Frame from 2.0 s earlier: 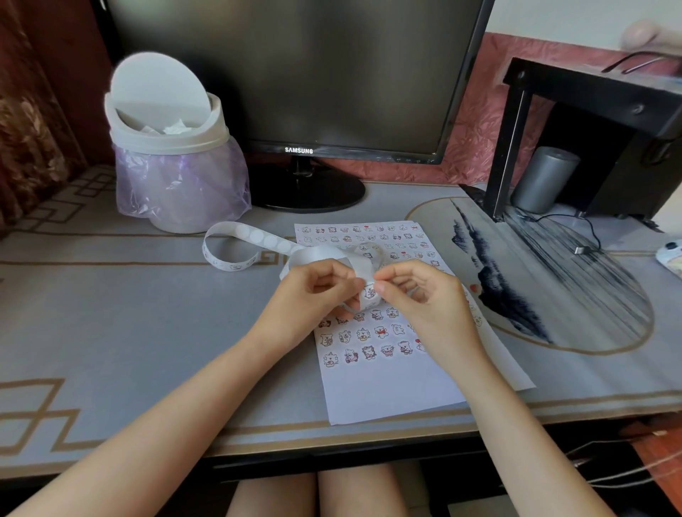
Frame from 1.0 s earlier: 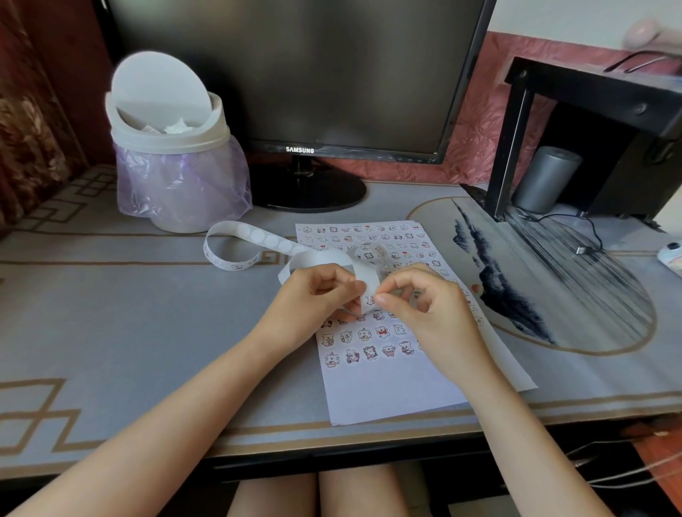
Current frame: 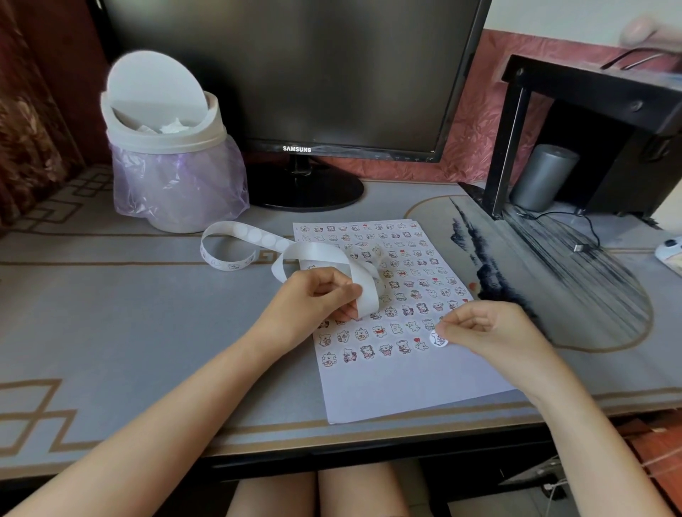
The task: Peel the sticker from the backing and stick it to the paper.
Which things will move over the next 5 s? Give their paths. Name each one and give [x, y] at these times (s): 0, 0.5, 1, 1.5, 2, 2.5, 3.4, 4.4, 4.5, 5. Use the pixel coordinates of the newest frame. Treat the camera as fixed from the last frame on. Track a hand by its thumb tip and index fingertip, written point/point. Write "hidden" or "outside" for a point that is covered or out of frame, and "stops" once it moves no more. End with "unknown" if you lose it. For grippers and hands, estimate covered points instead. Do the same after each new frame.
white sticker backing strip: [318, 250] [317, 250] [317, 250] [317, 250] [316, 250] [317, 250] [317, 251] [333, 247] [334, 247] [317, 245]
left hand: [359, 287]/[358, 301] [359, 286]/[358, 301] [360, 287]/[358, 302] [359, 286]/[358, 301] [360, 287]/[356, 302] [359, 287]/[358, 301] [359, 286]/[355, 301] [344, 257]/[345, 275] [345, 256]/[347, 276] [360, 277]/[360, 286]
right hand: [431, 331]/[437, 330] [431, 333]/[436, 332] [432, 333]/[436, 331] [431, 332]/[436, 332] [430, 332]/[445, 318] [430, 327]/[444, 320] [431, 331]/[447, 325] [365, 289]/[370, 278] stops

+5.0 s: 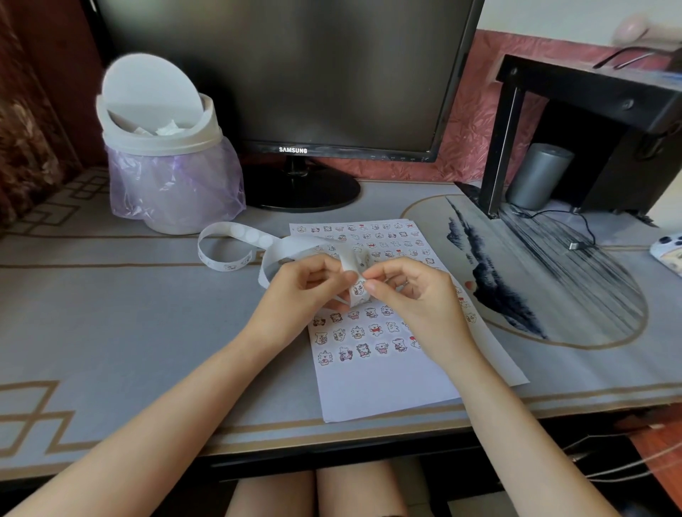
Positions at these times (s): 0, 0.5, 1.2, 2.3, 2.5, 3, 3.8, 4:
round cartoon sticker: [360, 287] [360, 286] [357, 291] [450, 334] stops
left hand: [355, 276]/[356, 286] [353, 274]/[352, 284] [354, 276]/[349, 287] [355, 284]/[349, 299] stops
right hand: [363, 285]/[363, 275] [361, 285]/[363, 275] [362, 291]/[362, 287] [445, 326]/[449, 326] [443, 328]/[448, 327] [440, 329]/[447, 329] [438, 324]/[452, 321] [444, 324]/[454, 321]

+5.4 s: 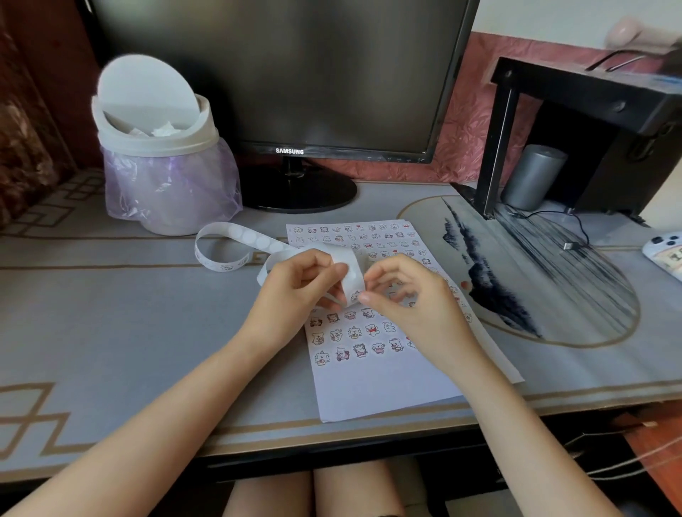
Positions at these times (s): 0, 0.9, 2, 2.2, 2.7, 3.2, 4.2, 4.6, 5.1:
round cartoon sticker: [357, 296] [360, 287] [422, 299] [458, 320] [462, 331] stops
left hand: [342, 266]/[341, 281] [355, 279]/[353, 288] stops
right hand: [359, 296]/[365, 282] [363, 286]/[365, 278] [422, 294]/[424, 295] [454, 310]/[456, 312] [457, 321]/[459, 323] [456, 324]/[458, 324] [462, 324]/[466, 319] [454, 319]/[464, 317] [463, 330]/[465, 317]

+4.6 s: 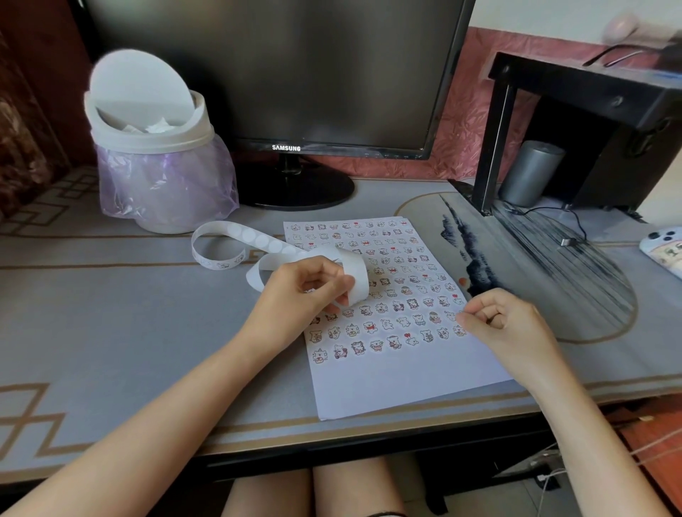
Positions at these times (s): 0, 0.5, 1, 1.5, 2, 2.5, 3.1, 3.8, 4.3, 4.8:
round cartoon sticker: hidden hidden [348, 286] [356, 282] [357, 282] [387, 288] [476, 326] stops
left hand: [350, 278]/[345, 290] [350, 277]/[345, 288] [336, 256]/[336, 267] [350, 269]/[349, 276] [351, 271]/[350, 279] [345, 271]/[343, 284] [351, 283]/[348, 293] [350, 283]/[348, 293] [351, 284]/[349, 294] [351, 286]/[348, 299]
right hand: [452, 316]/[462, 314] [461, 327]/[463, 314] [361, 286]/[366, 273] [358, 283]/[361, 271] [360, 282]/[359, 273] [391, 288]/[394, 286] [471, 317]/[471, 320] [472, 319]/[474, 321] [466, 324]/[470, 322] [475, 316]/[480, 309]

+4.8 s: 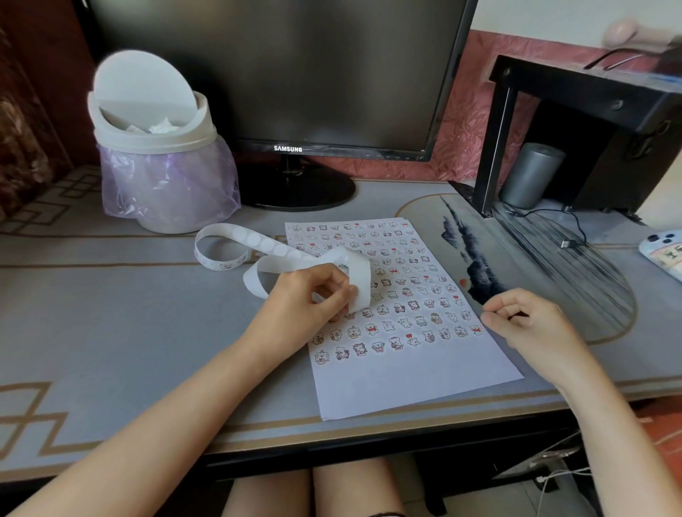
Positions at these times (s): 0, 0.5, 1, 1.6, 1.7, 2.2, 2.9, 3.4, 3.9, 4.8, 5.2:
white sticker backing strip: [330, 256] [330, 256] [336, 252] [341, 243] [343, 243] [338, 241] [337, 241] [340, 244] [347, 251] stops
round cartoon sticker: hidden hidden hidden [349, 283] [351, 279] [351, 276] [351, 279] [363, 283] [326, 375] stops
left hand: [352, 287]/[350, 299] [353, 286]/[350, 298] [350, 276]/[346, 288] [334, 250]/[341, 273] [341, 255]/[345, 276] [344, 264]/[344, 277] [345, 266]/[346, 278] [343, 267]/[343, 282] [346, 277]/[343, 289] stops
right hand: [476, 317]/[481, 310] [465, 321]/[477, 313] [431, 287]/[435, 284] [350, 280]/[358, 270] [353, 275]/[360, 263] [353, 273]/[356, 259] [352, 274]/[354, 268] [357, 280]/[359, 279] [321, 366]/[328, 368] [324, 367]/[331, 370] [325, 361]/[340, 347]

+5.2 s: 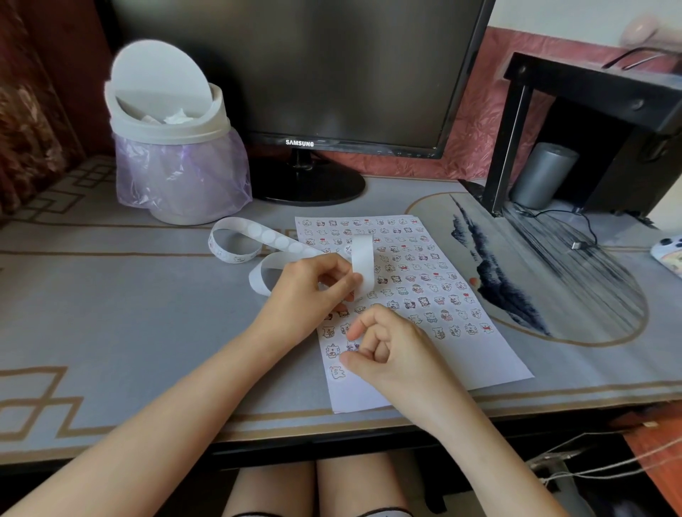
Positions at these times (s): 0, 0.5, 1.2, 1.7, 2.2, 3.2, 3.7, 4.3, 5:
white sticker backing strip: [361, 248] [361, 248] [344, 232] [346, 233] [347, 233] [354, 233] [357, 237] [352, 237] [357, 243]
round cartoon sticker: hidden hidden [354, 272] [360, 268] [362, 270] [363, 273] [362, 273] [370, 278] [360, 364]
left hand: [357, 274]/[356, 287] [357, 274]/[355, 287] [338, 242]/[341, 255] [353, 251]/[356, 267] [354, 255]/[359, 269] [354, 257]/[357, 270] [353, 257]/[357, 270] [349, 256]/[350, 270] [353, 262]/[352, 277]
right hand: [336, 355]/[350, 341] [330, 362]/[348, 340] [359, 274]/[365, 261] [364, 267]/[363, 257] [364, 271]/[363, 262] [365, 271]/[365, 266] [363, 271]/[367, 262] [366, 275]/[368, 275] [352, 354]/[360, 355]

